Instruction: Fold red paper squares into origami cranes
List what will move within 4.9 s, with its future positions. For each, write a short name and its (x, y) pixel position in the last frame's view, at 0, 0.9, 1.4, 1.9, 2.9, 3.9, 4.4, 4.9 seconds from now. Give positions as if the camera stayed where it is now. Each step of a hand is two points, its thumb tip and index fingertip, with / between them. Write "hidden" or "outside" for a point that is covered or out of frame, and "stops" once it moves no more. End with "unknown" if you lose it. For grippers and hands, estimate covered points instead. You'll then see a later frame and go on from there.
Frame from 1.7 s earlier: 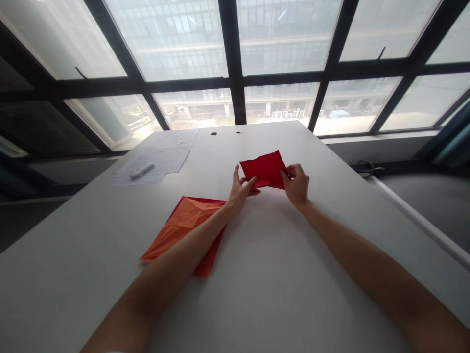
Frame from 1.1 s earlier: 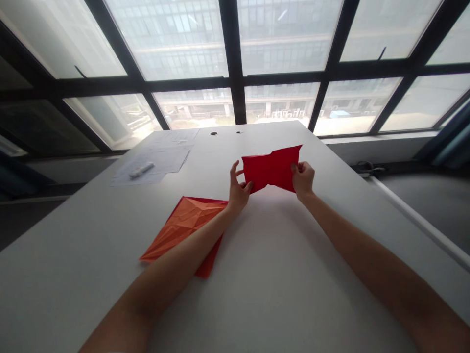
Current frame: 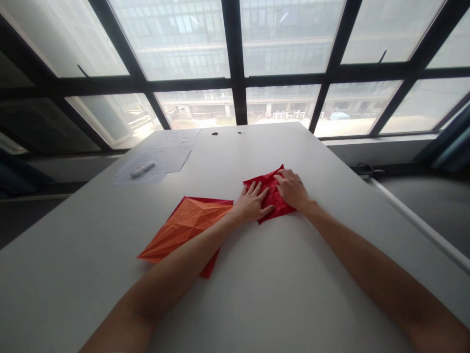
creased red paper square: (270, 193) (274, 198) (292, 200) (285, 204) (292, 192) (281, 203) stops
left hand: (274, 207)/(269, 188) (274, 215)/(267, 187) (274, 221)/(273, 189) (281, 221)/(280, 192) (268, 194)/(268, 182) (269, 199)/(277, 195) (275, 203)/(279, 194) (278, 212)/(278, 191)
right hand: (277, 185)/(274, 178) (277, 183)/(272, 173) (283, 199)/(283, 185) (285, 197)/(283, 186) (309, 180)/(310, 174) unknown

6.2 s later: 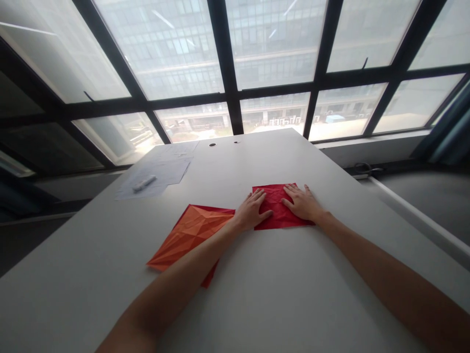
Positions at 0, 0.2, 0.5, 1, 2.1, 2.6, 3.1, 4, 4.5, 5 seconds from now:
stack of orange and red paper squares: (193, 241) (193, 241) (193, 241) (193, 241) (193, 241) (193, 241) (193, 241) (193, 241) (185, 255) (180, 258)
left hand: (272, 213)/(268, 193) (270, 209)/(268, 194) (268, 207)/(267, 194) (264, 203)/(267, 201) (253, 191)/(255, 184) (275, 216)/(278, 201) (275, 216)/(274, 197) (268, 204)/(264, 193) (256, 195)/(248, 187) (269, 207)/(269, 194)
right hand: (281, 200)/(280, 188) (283, 200)/(281, 189) (284, 204)/(280, 193) (287, 199)/(284, 199) (291, 190)/(291, 185) (290, 196)/(286, 186) (274, 210)/(271, 197) stops

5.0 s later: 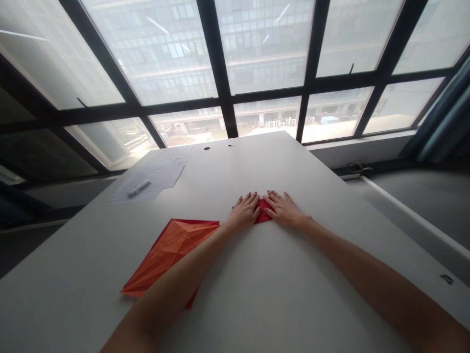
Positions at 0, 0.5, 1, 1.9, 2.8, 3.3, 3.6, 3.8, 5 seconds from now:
creased red paper square: (263, 210) (261, 208) (260, 208) (257, 199) (255, 196) (263, 193) (265, 194) (264, 192) (262, 215)
stack of orange and red paper squares: (173, 258) (163, 269) stops
left hand: (260, 208)/(261, 195) (260, 213)/(257, 199) (263, 216)/(262, 203) (249, 201)/(250, 204) (235, 190)/(238, 194) (237, 191)/(239, 195) (245, 195)/(245, 195) (244, 196)/(245, 195) (256, 209)/(259, 206)
right hand: (266, 209)/(263, 196) (266, 208)/(264, 196) (263, 212)/(262, 197) (266, 194)/(276, 175) (273, 186)/(268, 186) (277, 189)/(275, 187) (279, 188)/(277, 186) (280, 188)/(278, 186) (272, 195)/(270, 186)

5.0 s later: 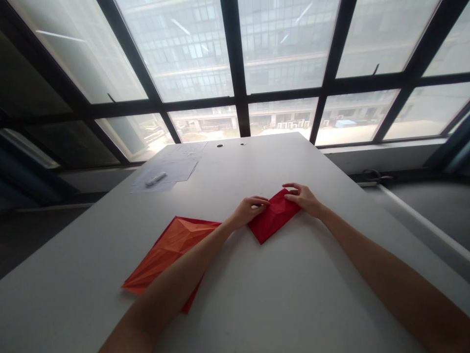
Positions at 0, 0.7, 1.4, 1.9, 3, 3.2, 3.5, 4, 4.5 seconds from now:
creased red paper square: (273, 215) (270, 217) (275, 208) (271, 202) (271, 189) (266, 190) (266, 200) (268, 209) (270, 206)
left hand: (267, 207)/(271, 205) (277, 223)/(279, 203) (277, 219)/(281, 211) (271, 214)/(276, 211) (251, 193)/(254, 192) (237, 194)/(244, 187) (259, 203)/(265, 196) (266, 212)/(273, 206) (270, 214)/(276, 206)
right hand: (285, 195)/(282, 186) (272, 211)/(268, 198) (282, 199)/(285, 189) (286, 191)/(284, 186) (296, 188)/(286, 180) (294, 196)/(279, 188) (288, 207)/(274, 200) (283, 200)/(278, 197) (290, 193)/(286, 190)

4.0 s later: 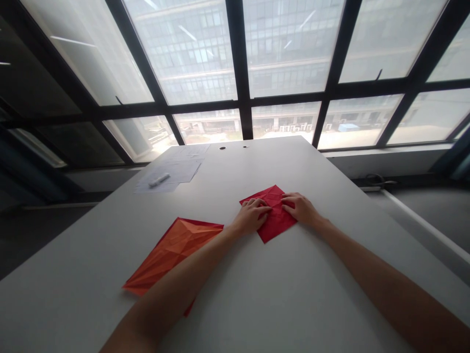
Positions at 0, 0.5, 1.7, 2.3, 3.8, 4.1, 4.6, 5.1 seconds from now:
creased red paper square: (269, 212) (271, 209) (277, 205) (269, 212) (272, 210) (275, 209) (279, 206) (273, 205)
left hand: (267, 215)/(274, 209) (271, 217)/(277, 209) (274, 222)/(281, 213) (256, 202)/(263, 197) (263, 210)/(269, 202) (255, 201)/(261, 190) (266, 205)/(272, 209) (268, 218)/(274, 199)
right hand: (285, 204)/(280, 200) (292, 197)/(287, 193) (290, 193)/(286, 192) (271, 213)/(270, 221) (272, 213)/(269, 200) (271, 219)/(269, 205) (287, 194)/(286, 197) (273, 211)/(274, 190)

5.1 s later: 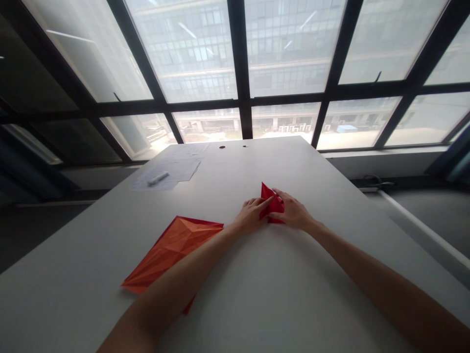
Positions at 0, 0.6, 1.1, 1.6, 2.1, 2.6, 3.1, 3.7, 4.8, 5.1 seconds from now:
creased red paper square: (273, 204) (283, 200) (282, 203) (281, 201) (280, 205) (282, 207) (285, 216) (280, 213) stops
left hand: (268, 217)/(274, 198) (259, 205)/(257, 192) (254, 206)/(262, 202) (253, 206)/(261, 195) (248, 204)/(259, 202) (261, 207)/(268, 189) (275, 226)/(286, 217) (275, 221)/(279, 209) (282, 226)/(280, 207) (271, 214)/(264, 200)
right hand: (273, 210)/(273, 189) (295, 192)/(296, 189) (302, 193)/(301, 190) (305, 195)/(302, 192) (307, 196)/(302, 196) (306, 197)/(300, 196) (295, 192)/(291, 193) (278, 209)/(275, 202) (282, 204)/(276, 193) (284, 206)/(283, 193)

